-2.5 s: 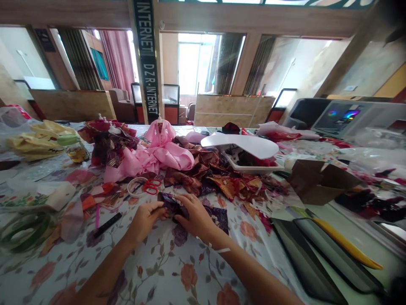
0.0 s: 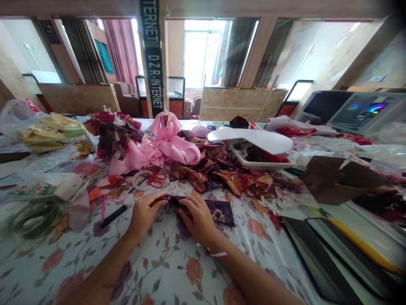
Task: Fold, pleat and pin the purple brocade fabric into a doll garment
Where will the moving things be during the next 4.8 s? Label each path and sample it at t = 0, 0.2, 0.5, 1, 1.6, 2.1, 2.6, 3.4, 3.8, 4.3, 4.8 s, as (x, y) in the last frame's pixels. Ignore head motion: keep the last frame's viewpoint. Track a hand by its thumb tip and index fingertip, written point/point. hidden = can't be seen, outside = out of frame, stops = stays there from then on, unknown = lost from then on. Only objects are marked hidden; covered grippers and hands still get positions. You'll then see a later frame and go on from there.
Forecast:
purple brocade doll garment: (197, 210) (196, 210) (194, 210) (193, 209) (193, 212) (196, 210) (193, 210) (191, 208) (190, 208) (191, 207) (189, 210)
left hand: (165, 199)/(167, 195) (164, 200)/(167, 198) (162, 197)/(163, 195) (159, 204)/(160, 199) (164, 212)/(164, 201) (163, 215)/(166, 207) (157, 205)/(161, 196) (157, 211)/(157, 210) (161, 208)/(153, 203) (162, 214)/(155, 203) (159, 210)/(158, 201)
right hand: (181, 209)/(178, 203) (186, 203)/(184, 198) (225, 193)/(225, 195) (223, 204)/(222, 197) (223, 206)/(222, 197) (228, 203)/(227, 191) (231, 199)/(231, 192) (184, 217)/(182, 203) (180, 219)/(175, 207) (175, 220)/(168, 217) (189, 213)/(186, 211)

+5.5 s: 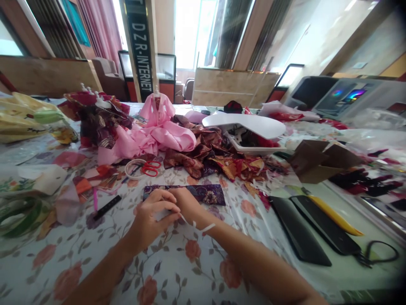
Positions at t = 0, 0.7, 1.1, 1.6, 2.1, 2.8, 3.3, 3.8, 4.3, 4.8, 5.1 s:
small white tape strip: (183, 218) (170, 195) (165, 187) (179, 186) (191, 177) hidden hidden (164, 202) (166, 200) (162, 201) (162, 201)
left hand: (178, 211)/(180, 211) (162, 195)/(162, 194) (158, 189)/(159, 187) (162, 192)/(165, 185) (174, 212)/(179, 201) (173, 205)/(171, 199) (162, 190)/(156, 178) (162, 196)/(165, 193) (156, 203)/(164, 200) (158, 202)/(162, 199) (155, 201)/(161, 201)

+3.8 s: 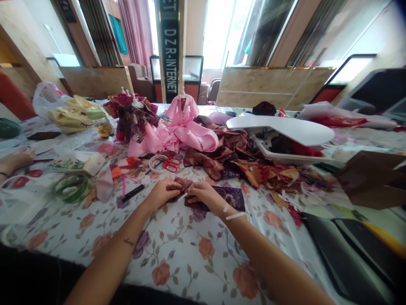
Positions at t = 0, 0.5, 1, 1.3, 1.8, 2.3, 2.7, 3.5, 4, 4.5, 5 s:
left hand: (180, 192)/(183, 189) (174, 196)/(182, 195) (177, 196)/(180, 194) (173, 195)/(180, 196) (174, 194)/(180, 195) (175, 194)/(181, 196) (175, 198)/(180, 196) stops
right hand: (185, 191)/(188, 194) (188, 189)/(191, 192) (184, 191)/(186, 193) (184, 190)/(187, 193) (181, 193)/(185, 198) (182, 193)/(184, 199) (183, 194)/(185, 199) (184, 196)/(184, 201) (183, 196)/(182, 201) (188, 197)/(182, 198) (185, 209)/(180, 205)

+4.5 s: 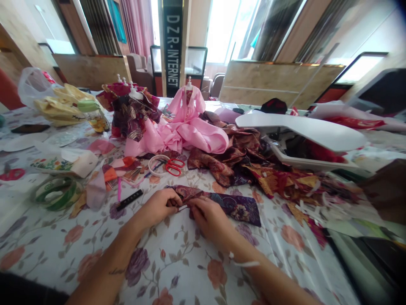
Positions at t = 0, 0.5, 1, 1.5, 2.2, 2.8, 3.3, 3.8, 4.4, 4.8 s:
purple brocade doll garment: (214, 203) (216, 204) (219, 204) (226, 210) (221, 209) (221, 210) (221, 210) (223, 208) stops
small white tape strip: (183, 208) (181, 209) (187, 211) (192, 221) hidden hidden hidden (197, 212) (201, 210) (209, 211)
left hand: (176, 209)/(182, 206) (177, 209)/(182, 206) (182, 213)/(187, 209) (187, 219)/(195, 216) (183, 222)/(194, 215) (186, 211)/(184, 197) (184, 216)/(185, 191) (194, 210)/(191, 198) (193, 208)/(196, 206) (199, 212)/(202, 211)
right hand: (194, 207)/(186, 208) (189, 221)/(183, 215) (203, 225)/(195, 218) (204, 232)/(196, 225) (193, 241)/(184, 221) (192, 240)/(186, 222) (192, 239)/(186, 221) (205, 226)/(196, 216) (203, 217)/(199, 224) (207, 217)/(209, 220)

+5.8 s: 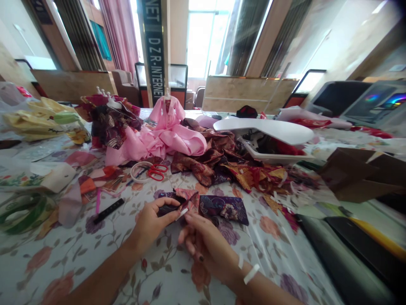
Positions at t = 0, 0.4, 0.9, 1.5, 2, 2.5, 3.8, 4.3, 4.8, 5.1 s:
left hand: (178, 211)/(177, 205) (183, 217)/(183, 211) (182, 221)/(182, 207) (183, 224)/(183, 205) (184, 223)/(182, 203) (184, 223)/(181, 205) (182, 221)/(177, 206) stops
right hand: (186, 213)/(182, 219) (191, 211)/(195, 220) (193, 207)/(194, 218) (186, 213)/(189, 225) (185, 214)/(189, 224) (184, 215)/(187, 224) (187, 226)/(180, 220) (190, 223)/(182, 220) (191, 227)/(179, 216) (190, 226)/(180, 218)

